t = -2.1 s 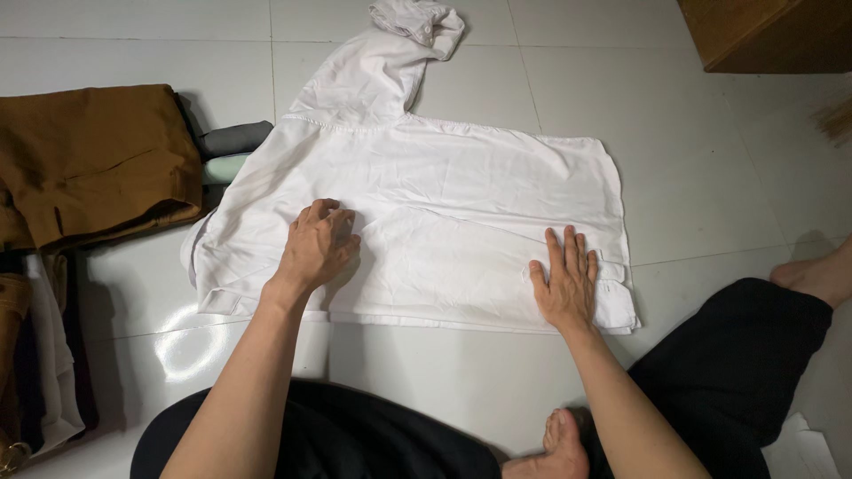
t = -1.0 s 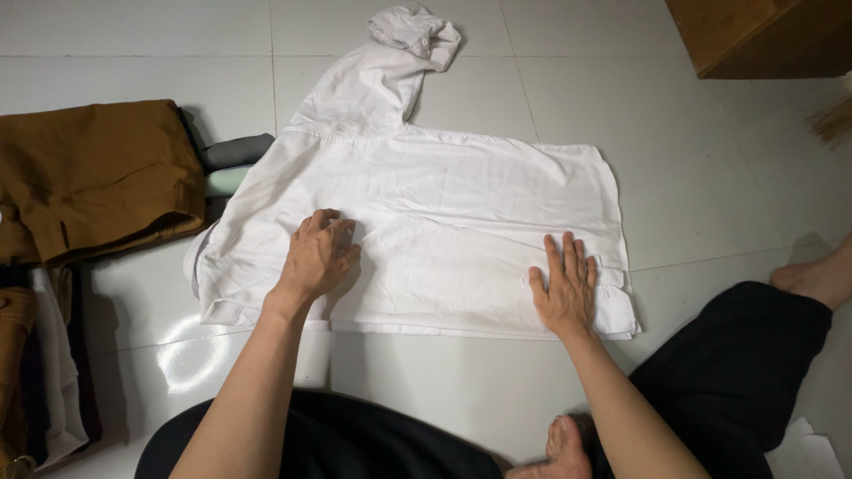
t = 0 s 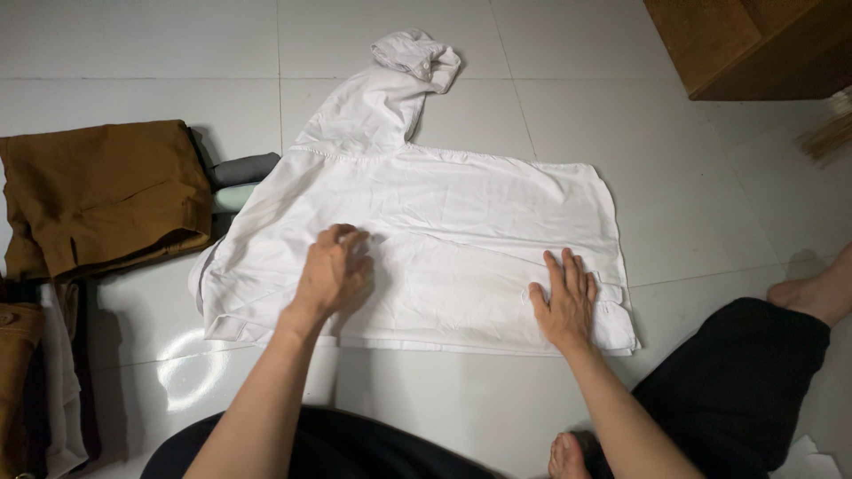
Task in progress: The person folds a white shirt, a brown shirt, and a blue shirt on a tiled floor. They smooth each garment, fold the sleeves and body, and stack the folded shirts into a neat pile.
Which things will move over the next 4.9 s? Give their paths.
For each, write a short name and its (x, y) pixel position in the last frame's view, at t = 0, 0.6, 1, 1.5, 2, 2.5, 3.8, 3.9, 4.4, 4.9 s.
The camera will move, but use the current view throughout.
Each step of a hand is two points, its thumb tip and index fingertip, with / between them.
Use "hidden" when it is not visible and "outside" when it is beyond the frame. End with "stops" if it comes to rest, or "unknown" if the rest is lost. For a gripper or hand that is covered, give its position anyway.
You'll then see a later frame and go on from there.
white long-sleeved shirt: (415, 245) (415, 245) (415, 245) (414, 242) (413, 241) (404, 253) (436, 240) (440, 236) (443, 245) (447, 311)
left hand: (366, 261)/(364, 237) (375, 275)/(372, 238) (378, 270)/(373, 240) (374, 274)/(372, 234) (380, 275)/(373, 229) (374, 276)/(369, 228) (315, 104)/(304, 102) (308, 91)/(298, 89) (274, 98)/(268, 112) (240, 267)/(237, 275)
right hand: (533, 286)/(549, 253) (395, 270)/(389, 247) (419, 207)/(415, 192) (464, 158)/(462, 147) (499, 146)/(484, 143) (577, 174)/(566, 165) (583, 175)/(585, 170) (588, 174)/(590, 171) (632, 200)/(635, 190) (627, 334)/(632, 324)

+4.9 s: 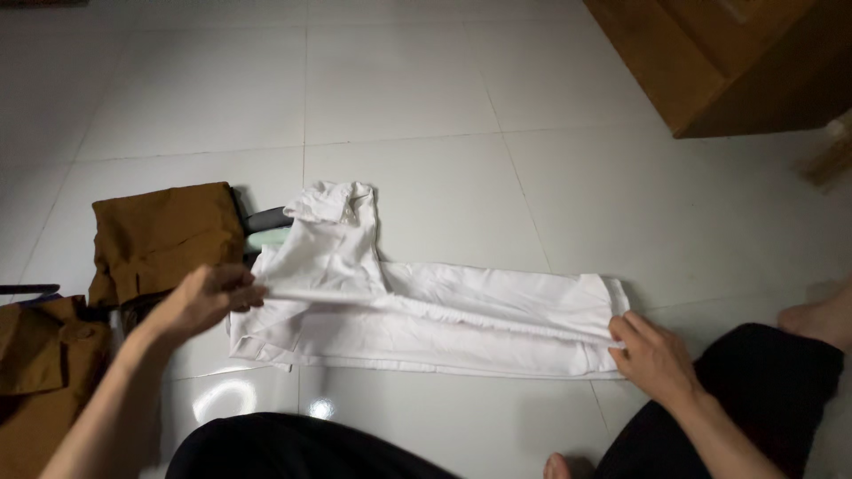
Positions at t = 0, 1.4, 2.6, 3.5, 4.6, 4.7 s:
left hand: (262, 289)/(259, 298) (287, 341)/(281, 328) (293, 334)/(284, 333) (296, 338)/(287, 345) (327, 299)/(310, 271) (310, 289)/(295, 263)
right hand: (614, 346)/(616, 335) (303, 336)/(282, 324) (439, 244)/(437, 246) (428, 241)/(426, 232) (392, 314)/(398, 279) (445, 308)/(455, 276)

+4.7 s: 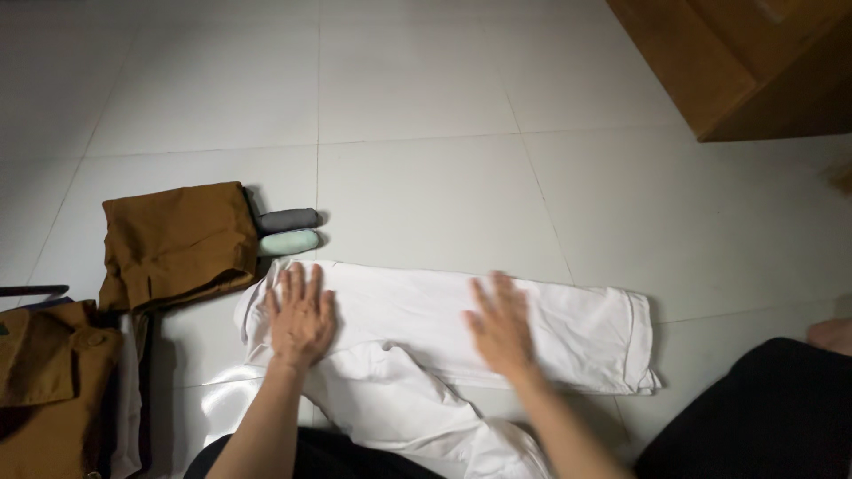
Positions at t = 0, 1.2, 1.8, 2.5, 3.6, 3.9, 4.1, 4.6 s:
white long-sleeved shirt: (445, 330) (459, 321) (452, 318) (459, 322) (461, 320) (460, 334) (465, 330) (462, 340)
left hand: (330, 292)/(314, 265) (368, 260)/(357, 242) (357, 283)/(339, 253) (376, 284)/(362, 246) (363, 297)/(349, 267) (360, 352)/(355, 318) stops
right hand: (467, 315)/(477, 283) (563, 274)/(556, 243) (559, 312)/(572, 281) (561, 313)/(573, 277) (546, 356)/(548, 333) (481, 462)/(502, 411) (525, 465)/(530, 435) (464, 434)/(499, 418)

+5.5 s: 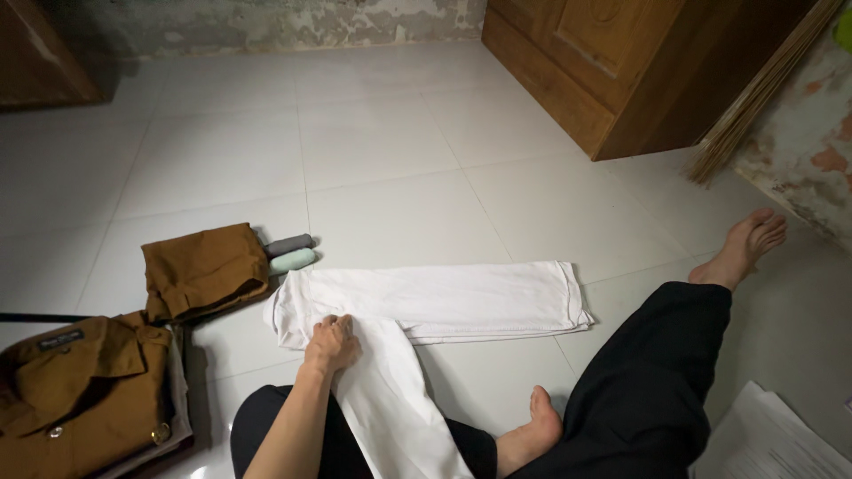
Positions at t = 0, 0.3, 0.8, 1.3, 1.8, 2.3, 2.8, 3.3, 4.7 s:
white long-sleeved shirt: (429, 305) (434, 296) (439, 294) (432, 297) (433, 299) (432, 300) (418, 306) (409, 292) (431, 308)
left hand: (352, 341)/(347, 320) (351, 318)/(354, 310) (359, 279)/(352, 276) (333, 265)/(330, 270) (328, 266)/(324, 271) (332, 261)/(325, 259) (457, 296)/(454, 286) (556, 284)/(546, 267) (376, 313)/(369, 304)
right hand: (482, 423)/(473, 410) (508, 320)/(496, 318) (550, 271)/(548, 262) (555, 265)/(552, 260) (567, 269)/(563, 263) (566, 267)/(569, 258) (555, 305)/(562, 293) (558, 290)/(560, 284) (571, 280)/(576, 275)

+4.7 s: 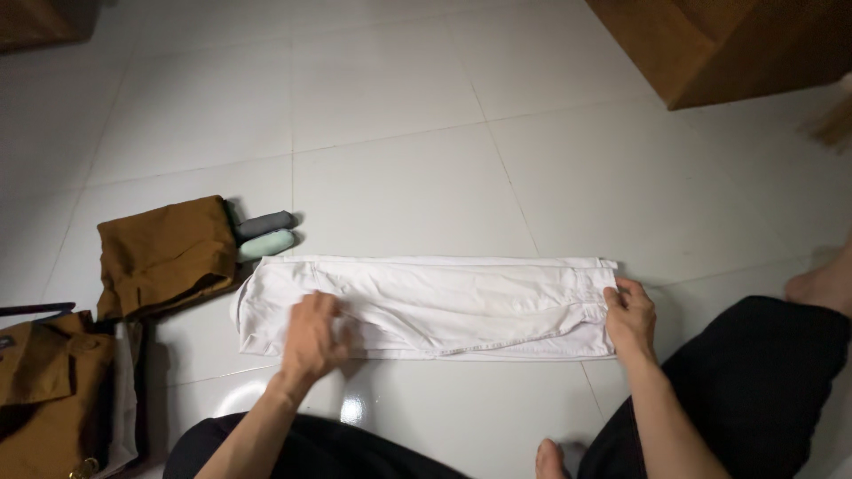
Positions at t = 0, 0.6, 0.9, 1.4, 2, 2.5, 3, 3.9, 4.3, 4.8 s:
left hand: (347, 326)/(341, 313) (403, 282)/(403, 261) (411, 274)/(410, 267) (382, 281)/(385, 279) (353, 272)/(348, 279) (361, 353)/(345, 325) (329, 276)/(344, 284) (318, 262)/(306, 263) (311, 262)/(303, 264) (372, 293)/(374, 278)
right hand: (607, 290)/(614, 281) (594, 292)/(608, 255) (586, 295)/(567, 269) (587, 290)/(594, 282) (593, 279)/(591, 274) (468, 379)/(465, 360) (572, 242)/(565, 237) (605, 288)/(606, 287) (608, 276)/(605, 280) (468, 338)/(463, 310)

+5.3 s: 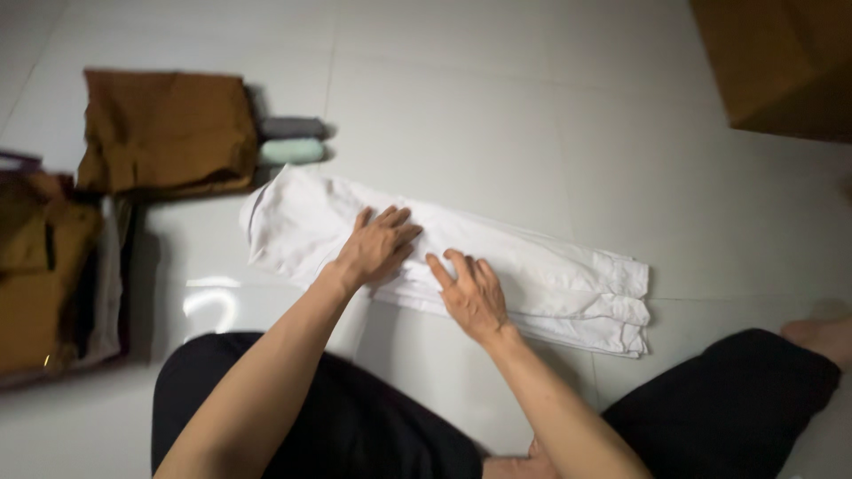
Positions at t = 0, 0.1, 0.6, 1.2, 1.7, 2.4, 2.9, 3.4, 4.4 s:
left hand: (408, 249)/(416, 229) (406, 249)/(416, 229) (406, 256)/(414, 220) (413, 248)/(408, 203) (358, 217)/(333, 183) (452, 268)/(451, 225) (372, 220)/(355, 185) (382, 217)/(364, 179) (591, 323)/(587, 279)
right hand: (446, 287)/(431, 256) (436, 292)/(425, 258) (429, 297)/(414, 276) (404, 255)/(411, 219) (540, 277)/(562, 247) (450, 266)/(456, 231) (560, 280)/(581, 253) (629, 289)/(668, 291) (634, 292)/(626, 290)

